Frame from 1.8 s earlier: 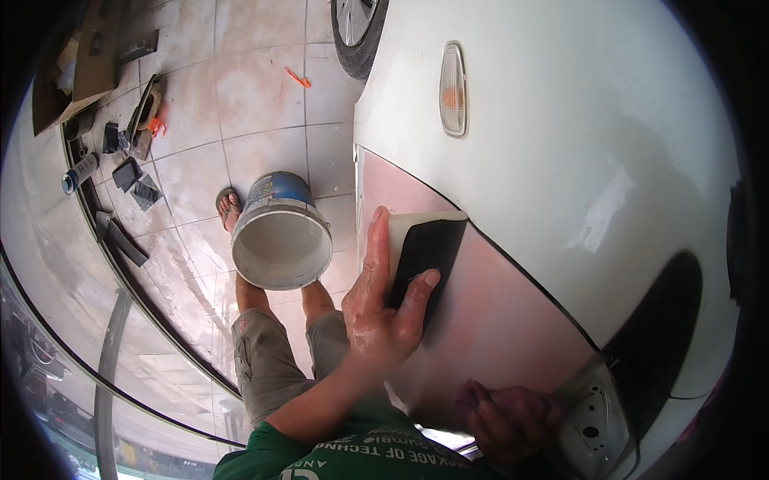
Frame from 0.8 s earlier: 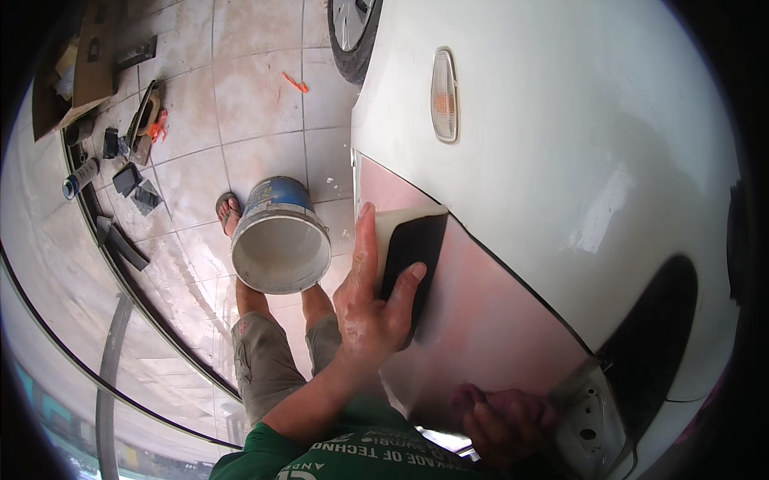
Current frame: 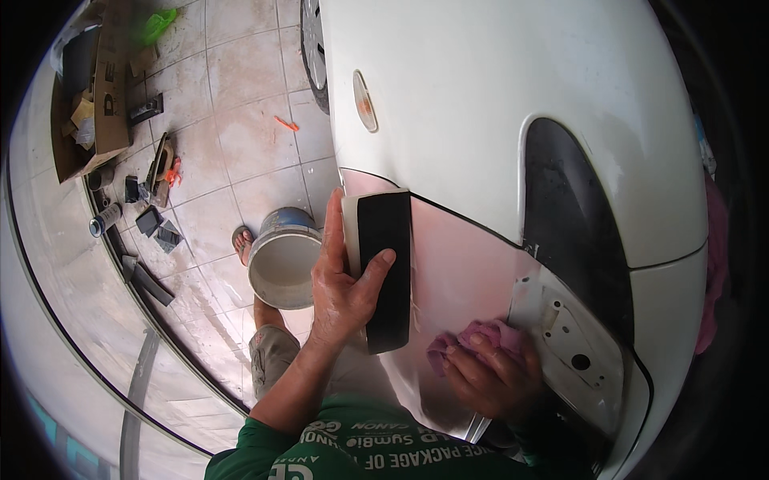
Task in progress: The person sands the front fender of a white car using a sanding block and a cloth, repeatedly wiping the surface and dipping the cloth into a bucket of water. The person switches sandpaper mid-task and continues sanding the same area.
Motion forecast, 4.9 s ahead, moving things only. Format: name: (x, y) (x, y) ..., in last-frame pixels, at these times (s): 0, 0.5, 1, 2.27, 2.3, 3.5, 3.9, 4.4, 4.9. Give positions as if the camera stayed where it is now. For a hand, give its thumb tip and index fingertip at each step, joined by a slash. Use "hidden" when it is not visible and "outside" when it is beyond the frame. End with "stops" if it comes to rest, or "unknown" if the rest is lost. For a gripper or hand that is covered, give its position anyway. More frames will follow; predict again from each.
white sanding block: (353, 246) (391, 271) (401, 278) (375, 252) (368, 251) (314, 246) (239, 263) (257, 280) hidden
black sandpaper sheet: (386, 271) (425, 299) (437, 303) (402, 282) (398, 280) (343, 272) (265, 288) (271, 304) (281, 283)
small pink-purple cloth: (475, 342) (466, 368) (469, 373) (470, 367) (471, 365) (479, 343) (452, 225) (298, 268) hidden
left hand: (387, 250)/(335, 189) (429, 293)/(370, 223) (441, 298)/(387, 231) (403, 263)/(345, 200) (409, 267)/(352, 202) (335, 245)/(299, 211) (256, 264)/(232, 240) (269, 284)/(256, 259) (284, 251)/(280, 245)
right hand: (456, 369)/(454, 362) (445, 401)/(445, 398) (447, 402)/(445, 403) (449, 401)/(452, 400) (449, 401)/(453, 400) (458, 369)/(462, 367) (442, 234)/(434, 236) (303, 273)/(299, 265) (294, 261)/(299, 256)

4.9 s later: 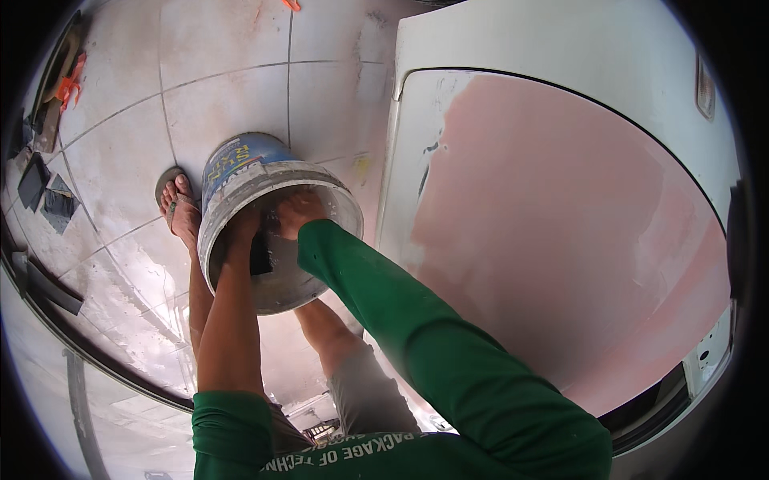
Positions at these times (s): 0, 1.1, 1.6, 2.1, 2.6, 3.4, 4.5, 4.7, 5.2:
white sanding block: hidden (254, 263) (118, 271) (135, 361) (172, 430) (170, 454) (190, 458) (200, 461) (240, 464)
black sandpaper sheet: (260, 252) (267, 305) (138, 314) (152, 389) (186, 441) (173, 458) (198, 460) (208, 466) (251, 463)
small pink-purple cloth: hidden (424, 353) (711, 275) (504, 374) (400, 423) (320, 442) (337, 441) (331, 440) (351, 444)
left hand: (266, 204)/(259, 195) (277, 281)/(257, 229) (167, 302)/(142, 255) (152, 372)/(126, 340) (192, 431)/(181, 418) (188, 456)/(175, 438) (202, 465)/(177, 451) (215, 464)/(192, 453) (256, 464)/(241, 452)
right hand: (293, 224)/(298, 215) (409, 374)/(422, 355) (679, 304)/(695, 291) (498, 387)/(500, 381) (399, 430)/(397, 428) (321, 447)/(327, 434) (332, 439)/(332, 438) (331, 441)/(331, 439) (355, 445)/(345, 442)

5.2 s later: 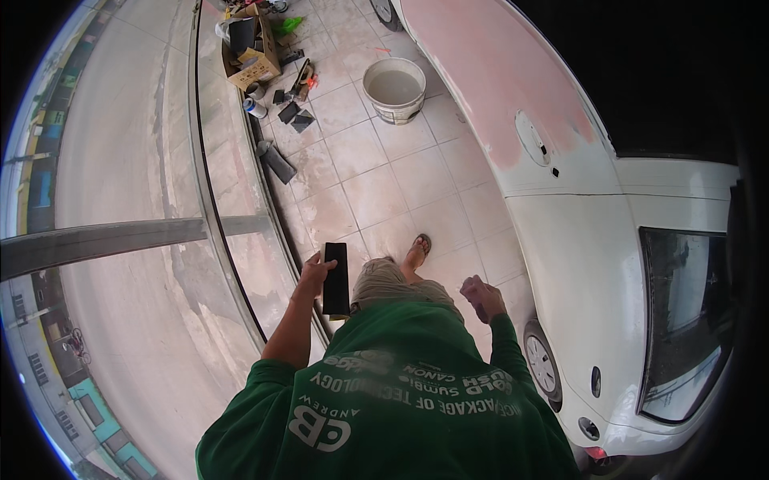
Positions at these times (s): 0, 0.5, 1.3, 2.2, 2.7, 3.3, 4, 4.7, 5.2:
white sanding block: (323, 262) (395, 287) (316, 306) (279, 245) (280, 239) (276, 179) (248, 103) (268, 75) (287, 31)
black sandpaper sheet: (336, 280) (406, 297) (504, 318) (465, 301) (463, 240) (458, 167) (388, 188) (357, 147) (376, 78)
small pink-purple cloth: (473, 293) (420, 318) hidden hidden hidden hidden hidden hidden hidden
left hand: (340, 263)/(334, 252) (393, 299)/(394, 300) (318, 311)/(321, 319) (282, 252)/(279, 262) (284, 244)/(281, 255) (280, 180)/(277, 192) (251, 106)/(245, 115) (265, 80)/(262, 87) (250, 80)/(250, 91)
right hand: (475, 279)/(468, 295) (404, 290)/(409, 301) (500, 314)/(512, 325) (446, 325)/(451, 322) (450, 256)/(464, 267) (451, 164)/(462, 180) (365, 194)/(372, 214) (336, 151)/(341, 170) (369, 73)/(380, 86)

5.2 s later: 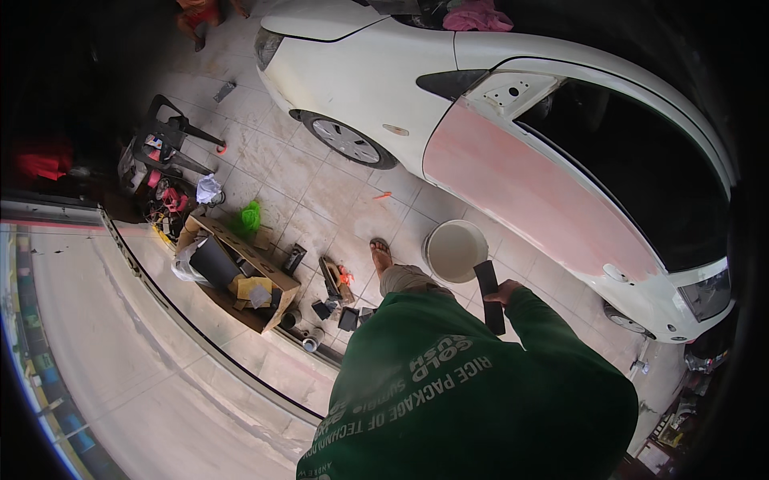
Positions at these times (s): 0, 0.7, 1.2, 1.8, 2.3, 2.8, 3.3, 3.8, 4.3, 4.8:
white sanding block: (336, 289) (299, 195) (380, 145) (372, 162) (339, 152) (355, 126) (380, 148) (415, 217) (478, 223) (518, 204)
black sandpaper sheet: (489, 296) (473, 262) (395, 234) (362, 200) (346, 160) (342, 134) (372, 154) (411, 219) (475, 228) (517, 231)
small pink-purple cloth: hidden hidden (369, 247) (357, 219) (320, 177) (318, 145) (346, 167) (397, 194) (450, 224) (497, 253)
left hand: (343, 361)/(345, 365) (297, 201)/(297, 201) (366, 134)/(380, 159) (360, 152)/(377, 184) (319, 148)/(339, 168) (340, 120)/(363, 135) (350, 144)/(390, 142) (428, 203)/(448, 198) (481, 230)/(509, 217) (530, 205)/(540, 189)
right hand: (483, 298)/(496, 300) (474, 254)/(471, 273) (400, 231)/(394, 233) (367, 200)/(366, 201) (356, 181)/(358, 170) (347, 147)/(343, 138) (379, 170)/(367, 160) (398, 211)/(405, 209) (444, 214)/(453, 216) (506, 226)/(499, 222)

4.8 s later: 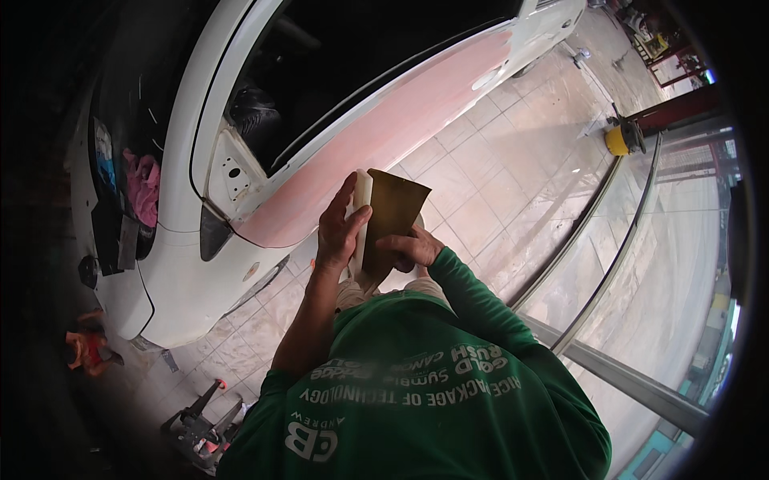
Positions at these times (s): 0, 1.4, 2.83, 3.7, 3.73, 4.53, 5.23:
white sanding block: (362, 220) (302, 327) (331, 217) (322, 242) (320, 241) (270, 233) (271, 241)
black sandpaper sheet: (390, 226) (341, 277) (353, 214) (327, 247) (335, 256) (248, 233) (245, 227)
small pink-purple cloth: (404, 262) (407, 256) (375, 198) (370, 220) (369, 219) (310, 151) (326, 133)
left hand: (367, 211)/(356, 176) (278, 320)/(274, 292) (361, 212)/(310, 219) (347, 252)/(308, 238) (343, 256)/(308, 239) (289, 218)/(250, 232) (285, 214)/(247, 224)
right hand: (380, 244)/(375, 237) (365, 259)/(349, 251) (344, 202)/(328, 212) (334, 245)/(310, 237) (333, 247)/(310, 239) (321, 149)/(304, 145) (336, 135)/(321, 128)

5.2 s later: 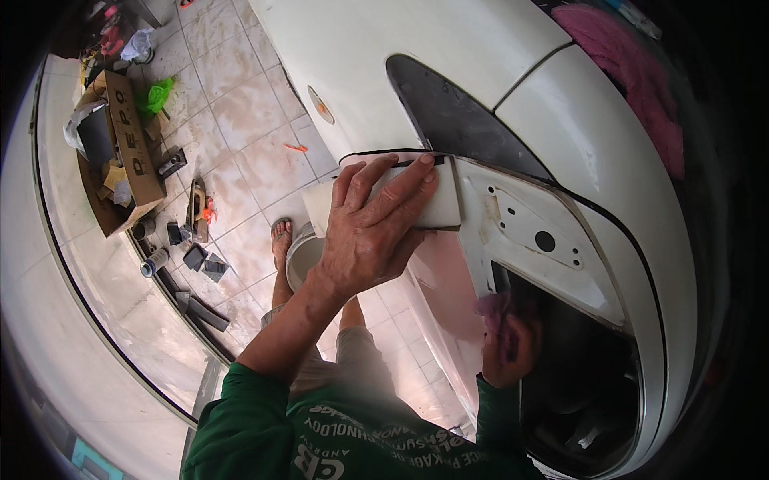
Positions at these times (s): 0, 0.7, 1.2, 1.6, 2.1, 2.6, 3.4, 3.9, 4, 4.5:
black sandpaper sheet: (423, 161) (410, 173) (409, 171) (413, 182) (409, 172) (409, 173) (407, 172) (407, 168) (405, 169) (401, 173)
small pink-purple cloth: (497, 318) (480, 328) stops
left hand: (418, 237)/(433, 180) (421, 247)/(430, 184) (428, 246)/(432, 186) (429, 250)/(434, 184) (430, 248)/(436, 186) (429, 246)/(435, 181) (432, 244)/(432, 182) (417, 240)/(427, 182) stops
right hand: (490, 331)/(506, 316) (470, 349)/(490, 331) (470, 351)/(489, 336) stops

